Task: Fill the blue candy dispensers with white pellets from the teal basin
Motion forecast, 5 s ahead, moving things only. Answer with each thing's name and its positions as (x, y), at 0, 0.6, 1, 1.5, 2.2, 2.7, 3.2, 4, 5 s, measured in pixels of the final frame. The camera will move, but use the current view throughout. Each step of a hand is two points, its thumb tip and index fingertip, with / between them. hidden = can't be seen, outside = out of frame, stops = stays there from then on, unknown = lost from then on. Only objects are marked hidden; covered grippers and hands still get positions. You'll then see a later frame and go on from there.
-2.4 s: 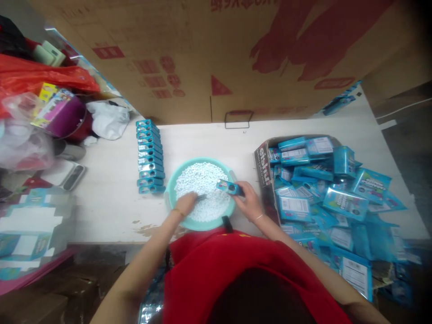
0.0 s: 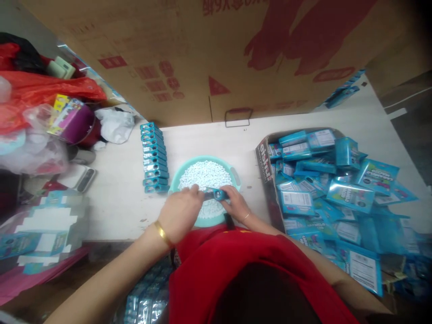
narrow metal scoop: (208, 195) (210, 191) (207, 208) (155, 204) (184, 197) (213, 198) (213, 191) (213, 194) (209, 190)
blue candy dispenser: (216, 194) (209, 206) (209, 217) (152, 210) (156, 194) stops
blue candy dispenser: (297, 202) (297, 202) (297, 202) (297, 202) (281, 191) (257, 212) (254, 223) (219, 199) (237, 197)
left hand: (196, 198)/(199, 202) (203, 203)/(203, 202) (198, 222)/(195, 211) (153, 213)/(150, 209) (176, 207)/(176, 200) (212, 199)/(212, 198) (208, 197)/(208, 194) (202, 200)/(206, 204) (200, 193)/(202, 189)
right hand: (221, 199)/(218, 190) (208, 212)/(206, 200) (222, 218)/(219, 199) unknown

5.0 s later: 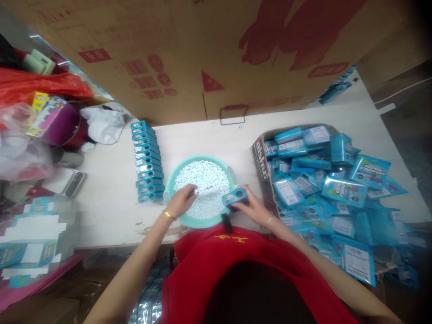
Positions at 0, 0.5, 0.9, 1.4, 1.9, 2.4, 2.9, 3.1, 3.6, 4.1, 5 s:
narrow metal scoop: (205, 191) (207, 196) (193, 186) (210, 191) (208, 191) (198, 194) (206, 192) (206, 193) (201, 181) (216, 191) (214, 182)
blue candy dispenser: (234, 197) (213, 195) (224, 188) (238, 182) (215, 190) (230, 185) (231, 182) (221, 187) (222, 187) (237, 180) (220, 188)
left hand: (197, 195)/(198, 190) (195, 201)/(196, 202) (185, 193)/(186, 191) (204, 196)/(204, 192) (199, 197)/(201, 193) (192, 198)/(194, 198) (198, 199)/(200, 194) (197, 199)/(199, 195) (190, 191)/(191, 190) (212, 196)/(212, 193) (205, 192)/(208, 181)
right hand: (234, 204)/(236, 192) (216, 199)/(214, 190) (225, 194)/(227, 183) (238, 189)/(242, 180) (224, 195)/(217, 186) (234, 191)/(233, 182) (236, 188)/(235, 181) (230, 194)/(223, 184) (229, 194)/(225, 185) (240, 186)/(241, 178) (227, 194)/(222, 183)

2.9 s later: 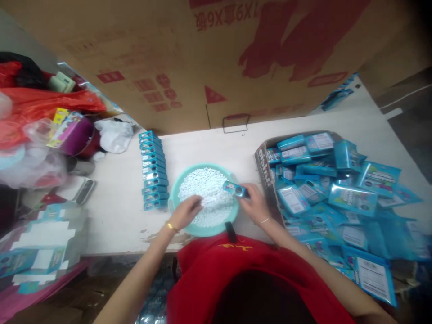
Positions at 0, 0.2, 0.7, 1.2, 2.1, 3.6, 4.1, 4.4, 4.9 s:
narrow metal scoop: (210, 200) (209, 200) (204, 189) (220, 198) (218, 190) (163, 130) (191, 187) (209, 190) (211, 198)
blue candy dispenser: (235, 189) (225, 194) (226, 194) (240, 187) (224, 195) (162, 135) stops
blue candy dispenser: (347, 157) (347, 157) (347, 157) (347, 157) (347, 157) hidden (246, 223) (244, 229) (234, 197)
left hand: (202, 206)/(203, 201) (201, 207)/(203, 203) (194, 198)/(195, 197) (216, 203)/(216, 200) (209, 200)/(211, 189) (162, 135)/(160, 129) (186, 195)/(191, 191) (208, 196)/(212, 192) (201, 204)/(204, 199)
right hand: (239, 196)/(238, 188) (233, 202)/(227, 191) (233, 202)/(229, 192) (243, 194)/(245, 186) (230, 201)/(226, 191) unknown

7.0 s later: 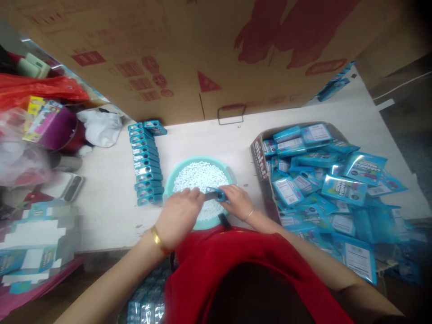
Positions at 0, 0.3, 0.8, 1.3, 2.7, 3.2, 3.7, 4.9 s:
narrow metal scoop: (211, 195) (196, 191) (206, 193) (211, 194) (212, 193) (207, 195) (206, 194) (219, 188)
blue candy dispenser: (217, 193) (228, 190) (232, 188) (217, 192) (216, 191) (232, 186) (230, 187) (216, 197)
left hand: (194, 201)/(200, 201) (192, 195)/(195, 194) (197, 199)/(200, 194) (200, 201)/(207, 204) (199, 200)/(202, 202) (200, 199)/(203, 197) (195, 202)/(199, 195) (209, 200)/(209, 191)
right hand: (221, 200)/(217, 190) (228, 197)/(230, 186) (232, 195)/(233, 185) (222, 199)/(218, 189) (221, 196)/(217, 186) (232, 193)/(233, 182) (230, 194)/(232, 184) (226, 203)/(227, 181)

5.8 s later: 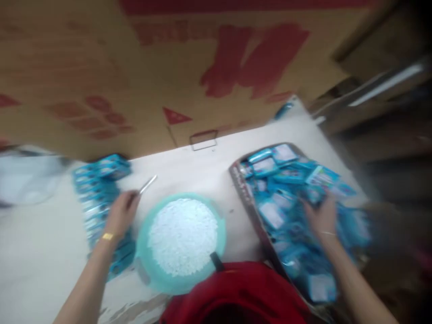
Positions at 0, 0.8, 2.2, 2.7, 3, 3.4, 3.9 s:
narrow metal scoop: (147, 184) (199, 238) (177, 233) (198, 237) (205, 251) (204, 243) (196, 229)
blue candy dispenser: (314, 195) (266, 291) (231, 230) (233, 226) (220, 237) (223, 235) (235, 223)
left hand: (143, 196)/(142, 193) (201, 239)/(201, 233) (173, 242)/(175, 238) (188, 251)/(189, 241) (194, 267)/(195, 256) (188, 262)/(192, 257) (198, 232)/(200, 226)
right hand: (305, 198)/(322, 189) (274, 291)/(259, 263) (235, 237)/(232, 225) (239, 233)/(236, 223) (229, 242)/(220, 231) (230, 240)/(222, 230) (241, 230)/(239, 218)

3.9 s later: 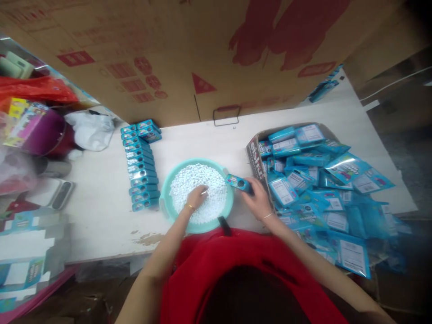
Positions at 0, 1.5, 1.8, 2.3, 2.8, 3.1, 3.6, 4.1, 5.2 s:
narrow metal scoop: (205, 191) (214, 193) (207, 192) (215, 191) (201, 189) (211, 190) (215, 193) (227, 188) (164, 146)
blue candy dispenser: (238, 183) (235, 184) (236, 185) (224, 190) (238, 184) (240, 184) (223, 190) (226, 196) (149, 137)
left hand: (206, 194)/(208, 190) (210, 199)/(210, 195) (198, 199)/(199, 193) (199, 199)/(202, 202) (202, 190)/(204, 188) (203, 194)/(202, 190) (201, 200)/(203, 202) (216, 202)/(217, 188) (163, 156)/(157, 154)
right hand: (243, 191)/(243, 180) (239, 190)/(240, 182) (240, 192)/(238, 183) (230, 197)/(224, 186) (244, 192)/(242, 182) (244, 192)/(243, 182) (227, 198)/(223, 187) (227, 204)/(225, 192) (290, 184)/(285, 185)

